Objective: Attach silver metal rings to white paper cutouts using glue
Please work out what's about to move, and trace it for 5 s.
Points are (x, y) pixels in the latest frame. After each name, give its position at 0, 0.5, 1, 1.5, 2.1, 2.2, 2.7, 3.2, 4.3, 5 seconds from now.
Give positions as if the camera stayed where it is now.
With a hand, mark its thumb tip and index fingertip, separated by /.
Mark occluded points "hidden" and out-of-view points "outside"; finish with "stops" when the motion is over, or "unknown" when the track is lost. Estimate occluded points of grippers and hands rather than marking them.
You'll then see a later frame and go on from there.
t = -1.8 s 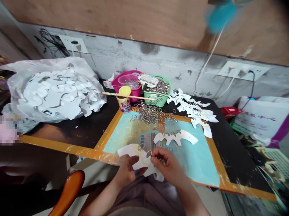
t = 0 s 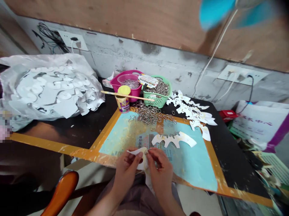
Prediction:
white paper cutout with metal rings: (144, 161) (156, 170) (157, 158) (159, 158) (161, 160) (161, 160) (160, 161) (163, 160) stops
left hand: (143, 152)/(140, 154) (153, 174)/(149, 157) (146, 158)/(151, 151) (146, 160)/(149, 164) (147, 162)/(152, 163) (148, 163)/(152, 164) (146, 163)/(152, 158) (145, 165)/(150, 166) (143, 163)/(145, 168) (142, 178)/(150, 169)
right hand: (149, 155)/(146, 153) (161, 163)/(154, 167) (152, 161)/(148, 163) (154, 160)/(147, 161) (157, 168)/(150, 166) (158, 169)/(150, 165) (155, 168)/(149, 156) (152, 172)/(147, 168) (150, 167)/(144, 159) (152, 175)/(147, 170)

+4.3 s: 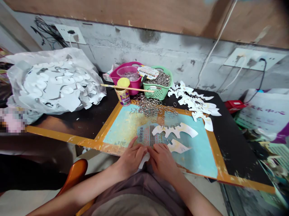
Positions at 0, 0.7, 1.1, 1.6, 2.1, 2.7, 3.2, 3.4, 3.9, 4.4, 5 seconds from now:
white paper cutout with metal rings: (163, 150) (162, 150) (160, 150) (155, 158) (144, 175) (148, 175) (147, 164) (145, 166) (145, 158) (143, 157) (143, 153)
left hand: (143, 151)/(146, 156) (142, 164)/(150, 157) (144, 165)/(150, 158) (150, 157)/(139, 165) (140, 165)/(139, 182) (146, 172)/(140, 184) (140, 154)/(145, 168) (145, 157)/(141, 168) (143, 150)/(141, 158) unknown
right hand: (151, 156)/(145, 149) (152, 162)/(147, 158) (153, 151)/(152, 148) (151, 159)/(153, 160) (151, 172)/(154, 182) (149, 158)/(148, 177) (149, 159)/(155, 171) (149, 162)/(152, 171) (147, 151)/(150, 162) (145, 150)/(149, 159) (144, 154)/(151, 162)

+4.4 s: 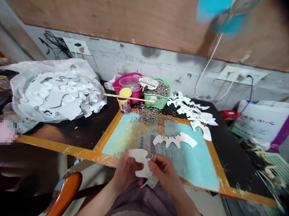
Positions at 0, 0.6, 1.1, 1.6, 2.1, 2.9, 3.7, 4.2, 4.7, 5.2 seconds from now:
white paper cutout with metal rings: (146, 170) (145, 166) (143, 172) (146, 171) (146, 169) (146, 166) (145, 163) (143, 164) (146, 167) (143, 170)
right hand: (148, 162)/(152, 172) (147, 167)/(154, 176) (149, 170)/(150, 180) (147, 161)/(151, 173) (149, 164)/(153, 172) (153, 169)/(152, 178) (157, 165)/(156, 171) (153, 170)/(155, 180) (156, 163)/(157, 173) (154, 157)/(154, 170)

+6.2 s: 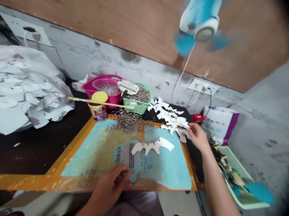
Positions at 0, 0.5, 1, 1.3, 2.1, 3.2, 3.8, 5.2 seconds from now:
white paper cutout with metal rings: (153, 146) (154, 152) (158, 164) (141, 171) (135, 168) (137, 168) (137, 166) (123, 186)
left hand: (129, 173)/(131, 173) (131, 161)/(123, 171) (139, 161)/(144, 162) (124, 179)/(126, 177) (122, 172)/(128, 159) (120, 178)/(129, 172) (122, 183)/(126, 177) (120, 182)/(114, 195)
right hand: (187, 129)/(187, 125) (169, 157)/(164, 146) (175, 159)/(173, 154) (140, 167)/(133, 165) (130, 170)/(125, 170) (133, 176)/(127, 164) (131, 176)/(129, 176) (120, 183)/(125, 193)

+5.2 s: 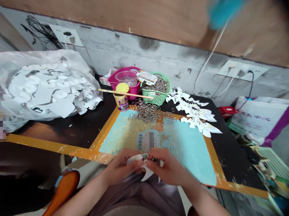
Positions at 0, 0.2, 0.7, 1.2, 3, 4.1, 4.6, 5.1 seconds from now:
white paper cutout with metal rings: (148, 166) (144, 168) (145, 169) (143, 173) (139, 151) (137, 148) (137, 153) (136, 153)
left hand: (145, 162)/(140, 173) (139, 164)/(140, 171) (143, 164)/(139, 178) (135, 164)/(136, 177) (134, 147)/(134, 151) (135, 153)/(134, 152) (128, 149)/(131, 149) (130, 148)/(129, 152)
right hand: (145, 163)/(149, 172) (145, 166)/(146, 174) (148, 166)/(150, 176) (151, 171)/(141, 178) unknown

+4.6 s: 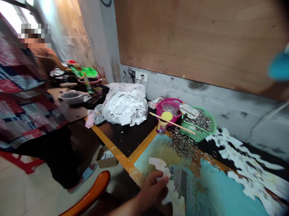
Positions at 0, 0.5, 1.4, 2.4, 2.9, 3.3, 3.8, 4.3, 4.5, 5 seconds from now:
white paper cutout with metal rings: (170, 186) (173, 187) (170, 195) (174, 198) (178, 215) outside (187, 211) (200, 194) (202, 180) (190, 161)
left hand: (165, 177)/(162, 178) (169, 177)/(163, 181) (174, 187)/(169, 192) (169, 175)/(167, 185) (177, 195)/(173, 215) unknown

